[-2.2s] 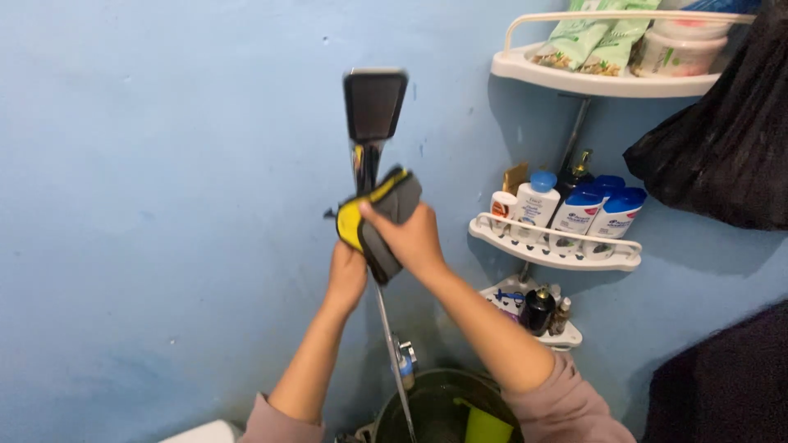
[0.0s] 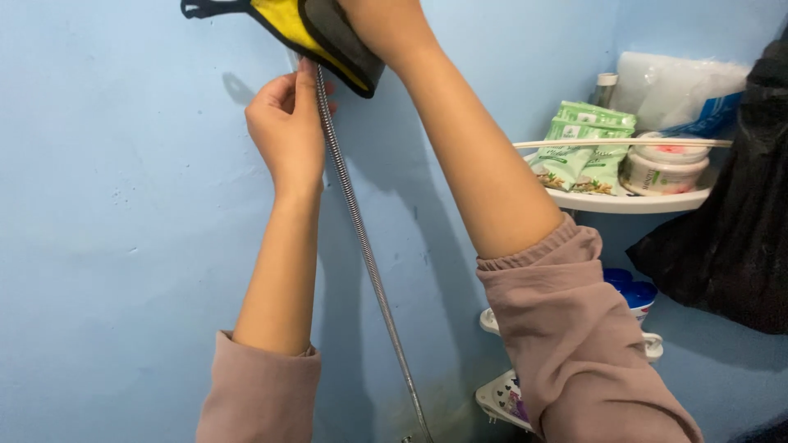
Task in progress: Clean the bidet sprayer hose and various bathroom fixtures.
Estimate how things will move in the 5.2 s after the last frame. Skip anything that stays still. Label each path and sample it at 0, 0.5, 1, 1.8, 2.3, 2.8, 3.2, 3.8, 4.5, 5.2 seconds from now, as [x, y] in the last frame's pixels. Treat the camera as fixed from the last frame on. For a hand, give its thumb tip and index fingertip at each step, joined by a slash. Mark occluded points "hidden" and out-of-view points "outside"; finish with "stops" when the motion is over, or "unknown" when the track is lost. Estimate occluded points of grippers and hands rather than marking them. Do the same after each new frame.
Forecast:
yellow and grey cleaning cloth: hidden [312, 36] [355, 95] [347, 221] [377, 294] [405, 393] outside outside outside outside
metal shower hose with shower head: [361, 234] [364, 227] [365, 268] [402, 367] [394, 382] [383, 321] [379, 382] outside outside [382, 385]
left hand: [308, 63]/[325, 81] [314, 78]/[312, 89] [333, 137]/[332, 138] [380, 311]/[402, 327] [401, 404]/[414, 417] outside outside outside outside outside

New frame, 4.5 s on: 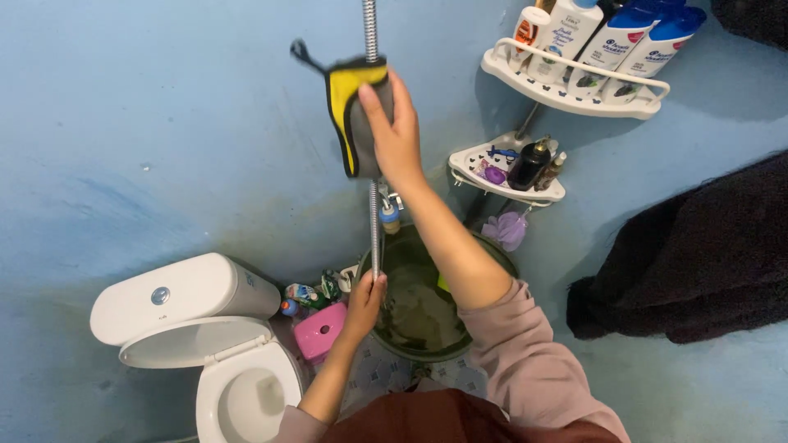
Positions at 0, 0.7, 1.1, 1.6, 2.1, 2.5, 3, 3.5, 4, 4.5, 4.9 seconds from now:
yellow and grey cleaning cloth: [356, 117] [347, 155] [341, 41] [347, 219] [348, 158] [341, 60] [342, 229] [342, 323] [347, 240] [348, 320] [356, 397]
metal shower hose with shower head: [374, 215] [366, 82] [365, 163] [360, 129] [370, 98] [365, 191] [360, 157] [359, 223] [358, 301] [371, 233] [371, 280]
left hand: [383, 277]/[385, 286] [376, 266]/[378, 276] [375, 263]/[378, 272] [370, 266]/[372, 277] [371, 268]/[372, 279] [371, 273]/[371, 283] [365, 294]/[366, 301] [358, 349]/[359, 341] [358, 371]/[358, 377] [369, 392]/[366, 400] [376, 412]/[376, 403]
right hand: [366, 94]/[368, 68] [359, 135]/[366, 117] outside [356, 206]/[359, 188] [359, 138]/[362, 121] [360, 7]/outside [350, 215]/[359, 193] [348, 315]/[356, 296] [360, 222]/[367, 195] [358, 307]/[363, 280] [364, 386]/[369, 360]

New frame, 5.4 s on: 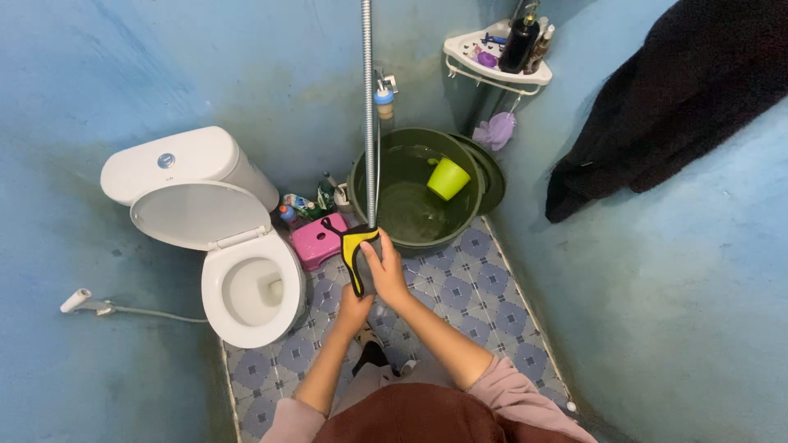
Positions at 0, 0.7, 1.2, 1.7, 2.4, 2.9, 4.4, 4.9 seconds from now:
yellow and grey cleaning cloth: [357, 256] [368, 162] [353, 245] [356, 211] [354, 209] [355, 237] [357, 313] [345, 293]
metal shower hose with shower head: [371, 166] [373, 240] [368, 169] [369, 145] [368, 130] [364, 135] [347, 200] [290, 179]
left hand: [373, 291]/[372, 284] [377, 287]/[376, 295] [372, 291]/[374, 294] [375, 290]/[375, 296] [374, 286]/[376, 292] [375, 285]/[377, 294] [356, 269]/[346, 261] [298, 239]/[297, 240]
right hand: [364, 244]/[370, 227] [377, 140]/[383, 123] [363, 229]/[368, 213] [366, 194]/[375, 176] [364, 192]/[368, 177] [365, 219]/[366, 207] [355, 295]/[355, 277] [342, 289]/[345, 274]

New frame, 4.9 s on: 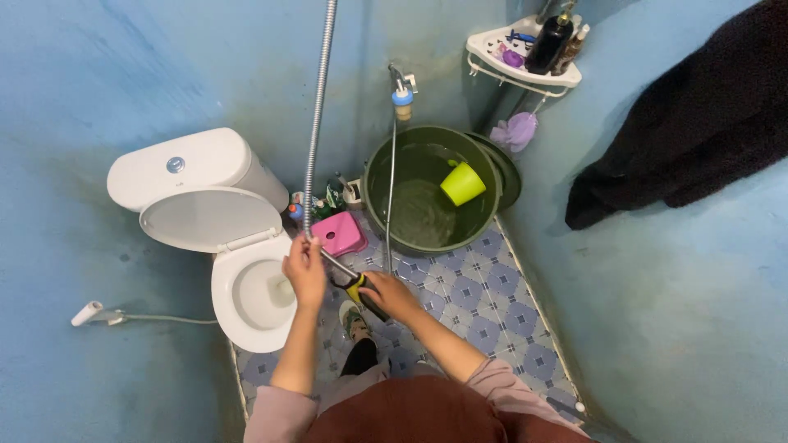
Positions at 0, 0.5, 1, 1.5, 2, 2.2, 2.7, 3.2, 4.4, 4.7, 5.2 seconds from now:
yellow and grey cleaning cloth: [362, 294] [343, 268] [332, 241] [353, 234] [361, 221] [360, 208] [383, 186] [393, 179] [395, 182] [393, 177] [413, 171]
metal shower hose with shower head: [309, 178] [313, 153] [329, 158] [297, 153] [321, 145] [354, 129] [354, 119] [323, 124] [317, 122] [395, 118] [403, 127]
left hand: [317, 240]/[315, 240] [311, 204]/[309, 201] [326, 215]/[329, 225] [304, 195]/[314, 206] [315, 200]/[305, 190] [348, 195]/[349, 185] [345, 172]/[341, 177] [348, 171]/[344, 183] [378, 170]/[374, 179] [380, 164]/[379, 179] [351, 171]/[355, 190]
right hand: [360, 290]/[363, 274] [346, 265]/[344, 250] [332, 236]/[331, 218] [357, 233]/[358, 217] [364, 221]/[360, 208] [362, 217]/[363, 204] [380, 188]/[378, 176] [392, 181]/[388, 167] [399, 183]/[391, 169] [400, 179]/[393, 164] [417, 172]/[410, 157]

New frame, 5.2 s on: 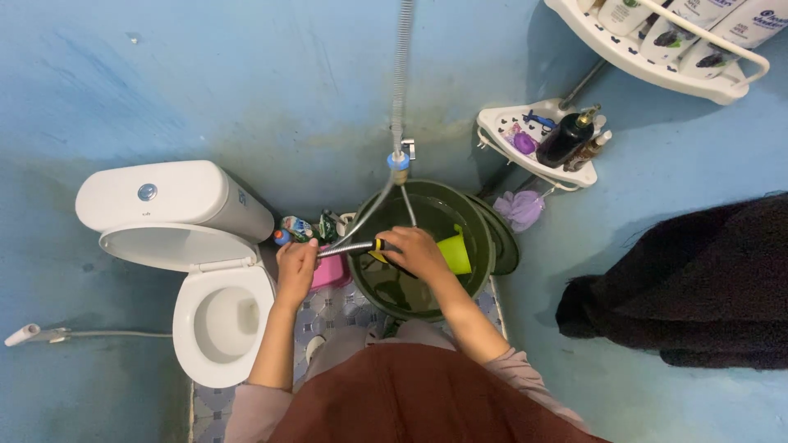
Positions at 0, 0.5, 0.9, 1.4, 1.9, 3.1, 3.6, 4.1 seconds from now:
yellow and grey cleaning cloth: [380, 251] [357, 257] [372, 250] [365, 242] [320, 219] [312, 217] [334, 211] [370, 202]
metal shower hose with shower head: [379, 199] [320, 187] [412, 176] [361, 163] [356, 134] [355, 129] [398, 124] [381, 127]
left hand: [314, 242]/[317, 260] [346, 241]/[340, 260] [325, 238]/[315, 258] [352, 248]/[349, 246] [293, 224]/[289, 221] [311, 220]/[308, 217] [297, 220]/[296, 222] [287, 243]/[286, 248]
right hand: [385, 253]/[380, 236] [363, 262]/[356, 246] [378, 252]/[371, 238] [368, 244]/[360, 230] [320, 224]/[315, 207] [322, 223]/[314, 209] [341, 217]/[331, 202] [378, 197]/[373, 194]

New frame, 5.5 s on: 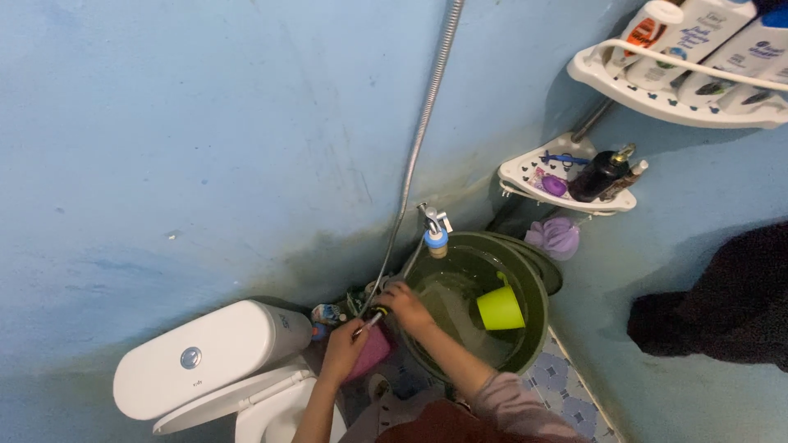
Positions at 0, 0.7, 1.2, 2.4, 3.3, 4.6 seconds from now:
yellow and grey cleaning cloth: [383, 309] [407, 273] [382, 309] [402, 272] [366, 315] [403, 278]
metal shower hose with shower head: [401, 209] [410, 214] [418, 206] [421, 202] [407, 199] [416, 187]
left hand: [367, 328]/[364, 329] [361, 340]/[359, 346] [367, 324]/[364, 326] [366, 327]/[363, 336] [360, 322]/[359, 324] [367, 327]/[366, 333]
right hand: [391, 309]/[376, 298] [413, 268]/[410, 265] [393, 307]/[380, 302] [405, 265]/[405, 263] [381, 312]/[369, 307] [412, 271]/[409, 269]

